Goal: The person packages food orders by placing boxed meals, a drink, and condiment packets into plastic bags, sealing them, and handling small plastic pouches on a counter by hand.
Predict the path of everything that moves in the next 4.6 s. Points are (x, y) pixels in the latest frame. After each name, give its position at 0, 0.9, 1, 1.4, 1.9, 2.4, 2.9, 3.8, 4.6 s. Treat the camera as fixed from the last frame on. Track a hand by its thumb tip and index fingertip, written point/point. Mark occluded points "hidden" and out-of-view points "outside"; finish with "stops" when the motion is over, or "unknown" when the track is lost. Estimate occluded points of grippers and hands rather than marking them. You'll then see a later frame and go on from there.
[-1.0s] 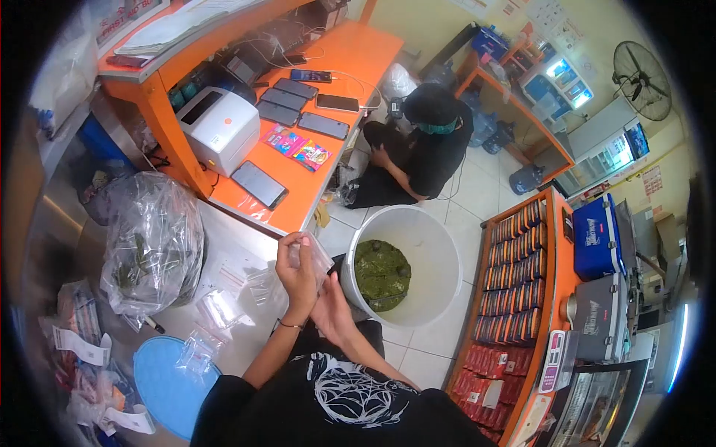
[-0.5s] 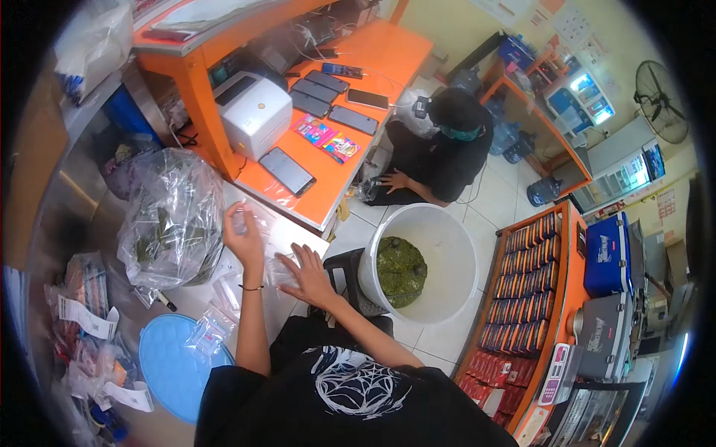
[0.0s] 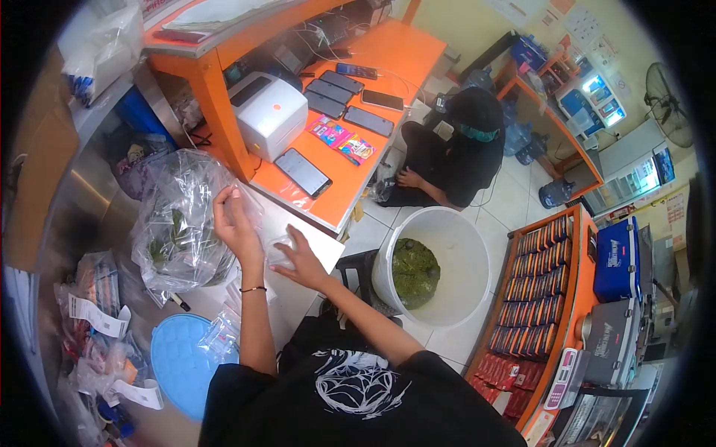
stack of small clear zip pouches: (280, 248) (420, 250) (424, 258) (439, 288) (469, 281) (468, 289) (445, 276) (476, 281) (488, 265)
thin bunch of clear zip pouches: (246, 208) hidden hidden hidden (415, 259) (397, 259) hidden hidden hidden
left hand: (236, 194)/(234, 189) (400, 252)/(402, 249) (408, 262)/(406, 264) (416, 290)/(417, 282) (418, 262)/(416, 258) (404, 258)/(408, 241) (428, 261)/(433, 262) (447, 271)/(444, 267) (473, 270)/(463, 259)
right hand: (276, 265)/(277, 243) (415, 263)/(408, 253) (419, 270)/(413, 261) (433, 288)/(432, 278) (464, 280)/(461, 273) (463, 285)/(463, 275) (441, 287)/(446, 273) (470, 282)/(465, 278) (471, 272)/(463, 269)

